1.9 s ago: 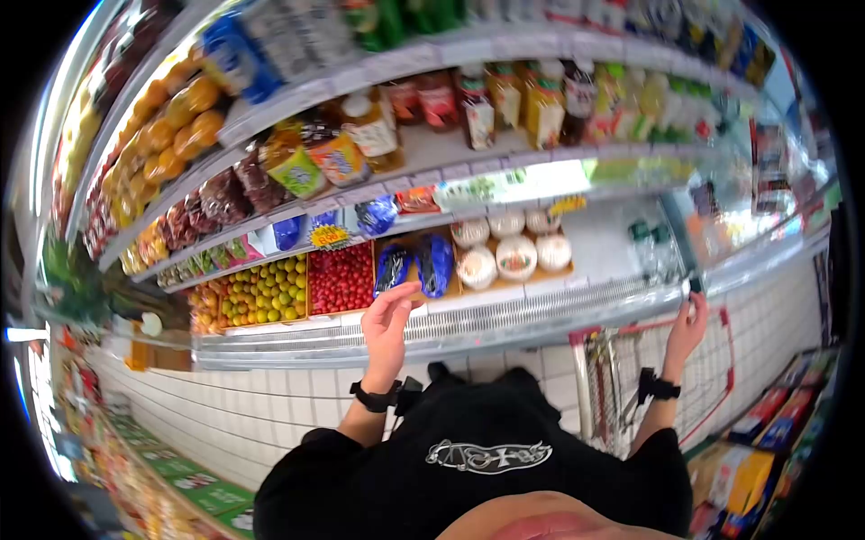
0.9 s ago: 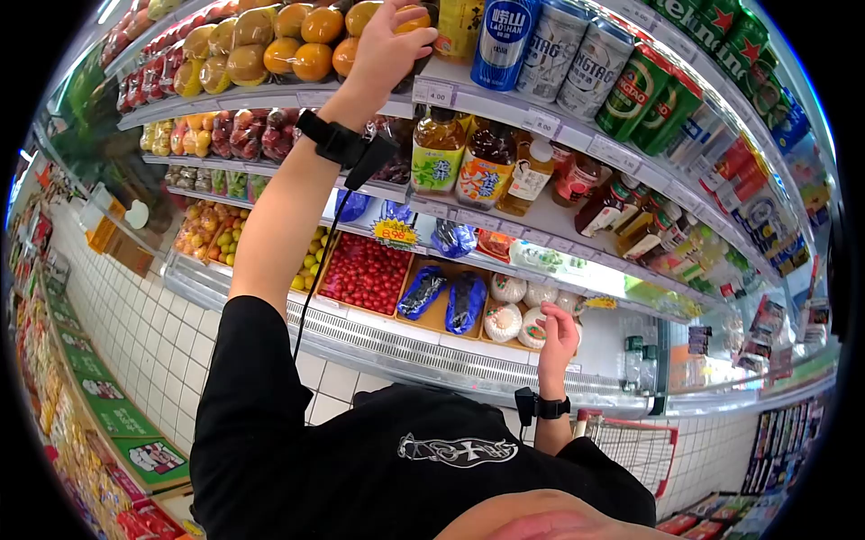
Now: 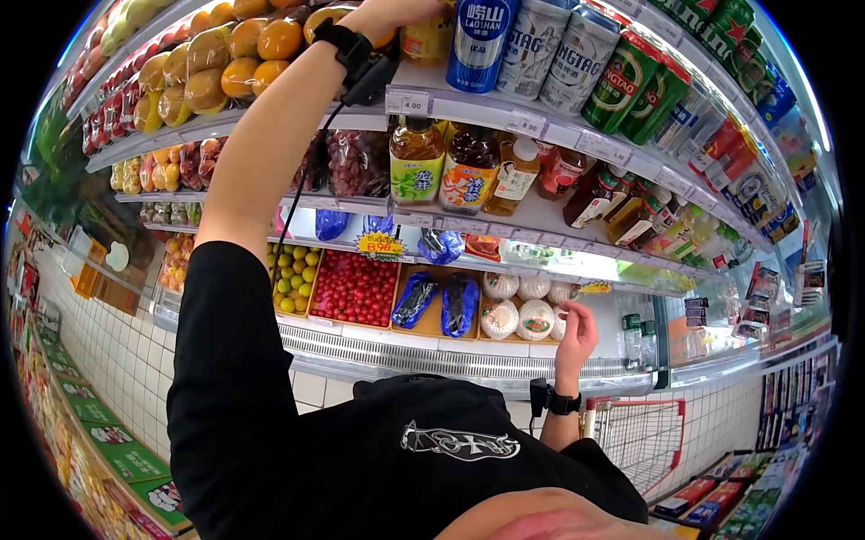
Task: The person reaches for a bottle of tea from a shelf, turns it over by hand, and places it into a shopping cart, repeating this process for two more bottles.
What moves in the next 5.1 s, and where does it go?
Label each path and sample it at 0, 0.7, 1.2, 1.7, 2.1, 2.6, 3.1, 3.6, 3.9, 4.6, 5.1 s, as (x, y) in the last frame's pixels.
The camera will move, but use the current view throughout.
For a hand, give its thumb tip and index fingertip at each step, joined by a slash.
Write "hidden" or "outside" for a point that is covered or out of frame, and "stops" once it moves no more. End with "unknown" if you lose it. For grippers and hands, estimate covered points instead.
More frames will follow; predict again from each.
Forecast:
yellow-labeled chrysanthemum tea bottle: (427, 30) (411, 40) (377, 38) (340, 142) (454, 253) (520, 260) (524, 274) (502, 284) (465, 284) (363, 314) (367, 345)
left hand: outside (415, 15)/outside (374, 56)/(358, 2) (322, 158)/(275, 111) (452, 244)/(433, 207) (538, 303)/(506, 234) (539, 318)/(514, 263) (518, 334)/(490, 276) (475, 336)/(447, 280) (336, 367)/(325, 294) unknown
right hand: (571, 311)/(567, 302) (543, 328)/(538, 322) (534, 332)/(527, 327) (524, 306)/(520, 294) (474, 297)/(474, 260) (552, 281)/(517, 287) (556, 290)/(529, 280) (529, 306)/(511, 282) (491, 300)/(469, 281) (371, 337)/(358, 311) (370, 374)/(362, 343)

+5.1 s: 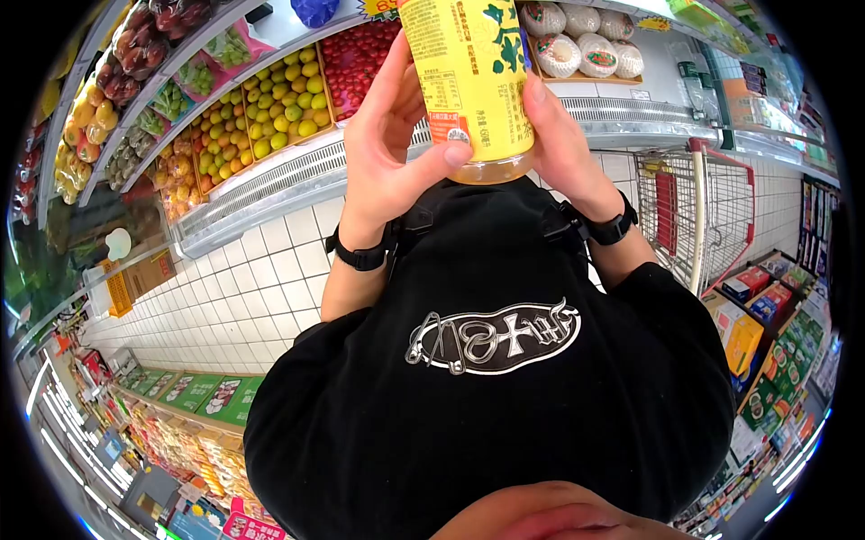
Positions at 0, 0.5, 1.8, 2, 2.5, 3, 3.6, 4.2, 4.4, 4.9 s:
yellow-labeled chrysanthemum tea bottle: (469, 65) (453, 49) (475, 42) (554, 71) (708, 205) (693, 291) (681, 319) (699, 312) (692, 304) (695, 315)
right hand: (528, 78)/(472, 50) (511, 63)/(479, 48) (495, 106)/(486, 3) (578, 105)/(552, 35) (714, 229)/(709, 178) (696, 312)/(704, 237) (685, 349)/(713, 278) (691, 346)/(725, 280) (676, 346)/(712, 272) (679, 356)/(714, 282)

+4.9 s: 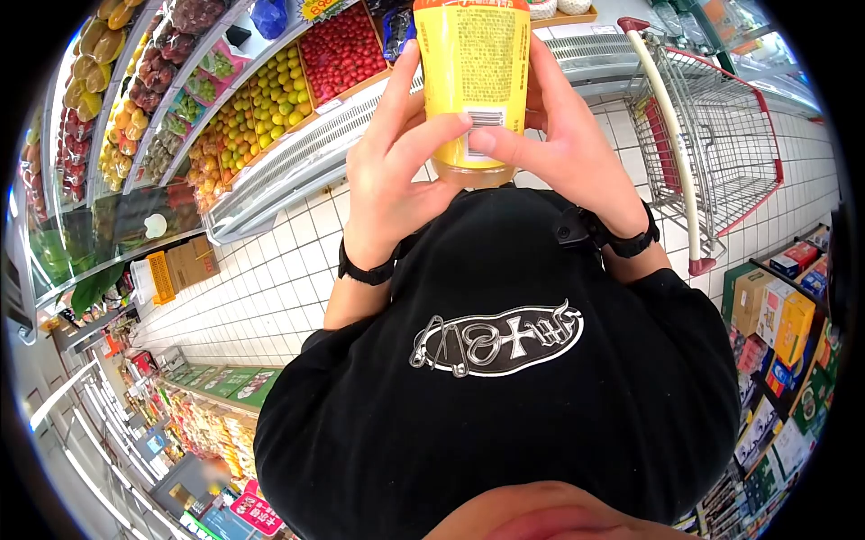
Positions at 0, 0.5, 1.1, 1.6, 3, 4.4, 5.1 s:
yellow-labeled chrysanthemum tea bottle: (473, 70) (515, 75) (528, 91) (525, 91) (552, 92) (546, 79) (497, 43)
left hand: (472, 150)/(469, 116) (497, 153)/(468, 81) (504, 170)/(520, 129) (499, 168)/(493, 110) (505, 153)/(529, 126) (515, 171)/(534, 101) (500, 135)/(465, 44)
right hand: (474, 135)/(498, 29) (530, 121)/(532, 35) (540, 133)/(514, 62) (575, 118)/(537, 60) (551, 143)/(557, 64) (569, 114)/(572, 31) (531, 79)/outside

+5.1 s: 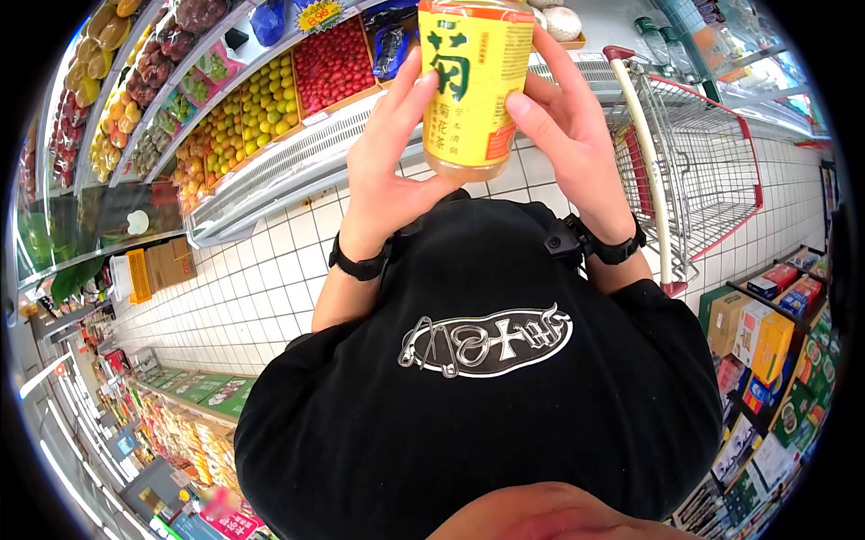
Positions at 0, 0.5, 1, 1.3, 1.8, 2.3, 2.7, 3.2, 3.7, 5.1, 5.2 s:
yellow-labeled chrysanthemum tea bottle: (473, 74) (393, 46) (332, 5) outside (241, 7) (224, 8) outside outside outside outside outside
left hand: (471, 161)/(443, 75) (406, 126)/(358, 60) (358, 65)/(297, 5) (306, 38)/outside (272, 36)/(228, 10) (261, 32)/(209, 17) (262, 16)/(206, 7) outside outside outside outside
right hand: (501, 110)/(525, 30) (394, 68)/(398, 1) (322, 0)/outside outside (239, 9)/outside (231, 16)/outside (233, 11)/outside outside outside outside outside

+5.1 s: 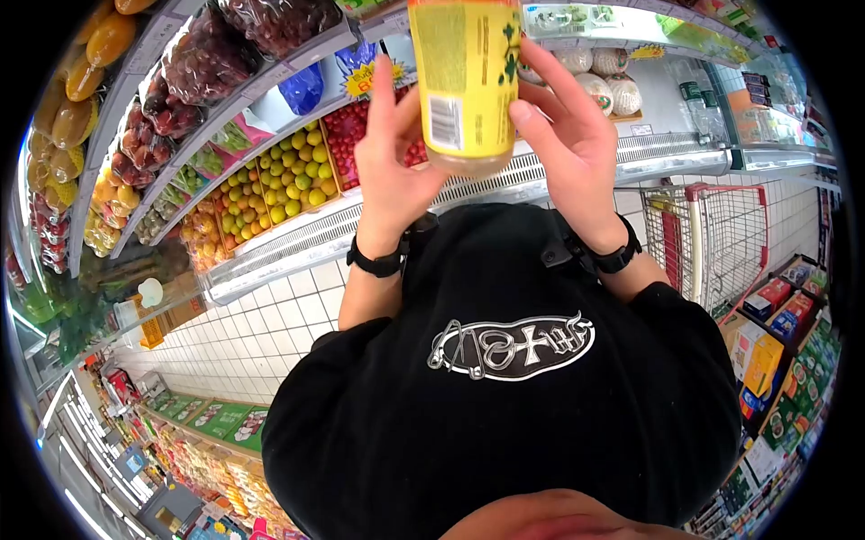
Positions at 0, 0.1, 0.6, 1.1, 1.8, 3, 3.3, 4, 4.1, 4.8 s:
yellow-labeled chrysanthemum tea bottle: (466, 65) (460, 60) (482, 109) (539, 132) (576, 155) (547, 171) (533, 150) (534, 181) (534, 183) (536, 159)
left hand: (465, 141)/(392, 62) (457, 140)/(397, 67) (460, 169)/(445, 134) (498, 191)/(493, 157) (520, 222)/(557, 231) (541, 210)/(482, 107) (541, 164)/(519, 89) (535, 193)/(505, 102) (539, 201)/(499, 90) (478, 75)/(508, 58)
right hand: (508, 116)/(520, 40) (505, 124)/(520, 43) (515, 175)/(546, 71) (555, 201)/(598, 110) (617, 159)/(583, 99) (531, 219)/(572, 97) (514, 192)/(559, 88) (521, 220)/(577, 115) (520, 220)/(575, 114) (538, 228)/(556, 140)

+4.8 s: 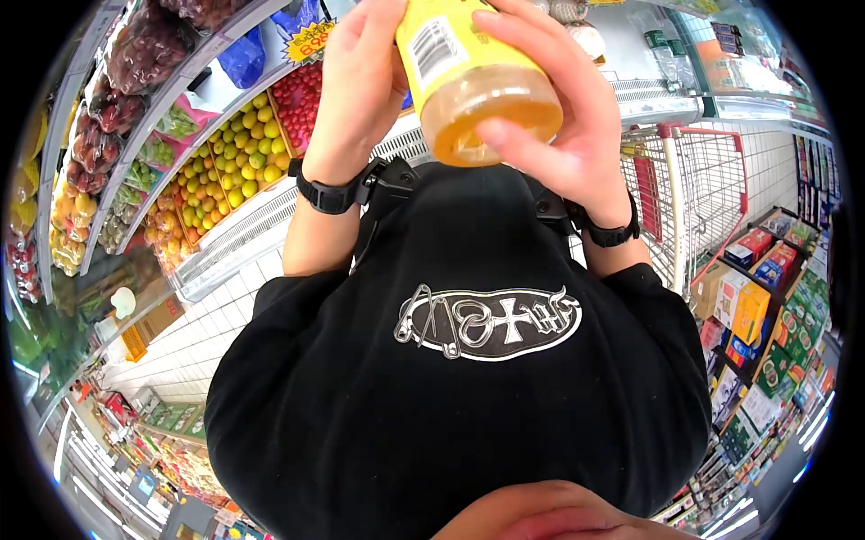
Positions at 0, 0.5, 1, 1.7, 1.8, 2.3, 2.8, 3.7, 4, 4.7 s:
yellow-labeled chrysanthemum tea bottle: (466, 47) (530, 19) (720, 176) (780, 231) (775, 224) (691, 185) (651, 171) (654, 169) hidden hidden
left hand: outside outside (696, 195)/(713, 125) (764, 234)/(776, 216) (762, 227)/(772, 209) (738, 158)/(735, 147) (708, 129)/(703, 108) (692, 119)/(687, 88) (646, 97)/(639, 52) unknown
right hand: (482, 130)/(485, 18) (555, 97)/(563, 22) (688, 184)/(746, 169) (780, 236)/(784, 235) (776, 226)/(780, 228) (692, 182)/(691, 178) (651, 173)/(653, 169) (670, 158)/(669, 157) (733, 138)/(731, 131) unknown

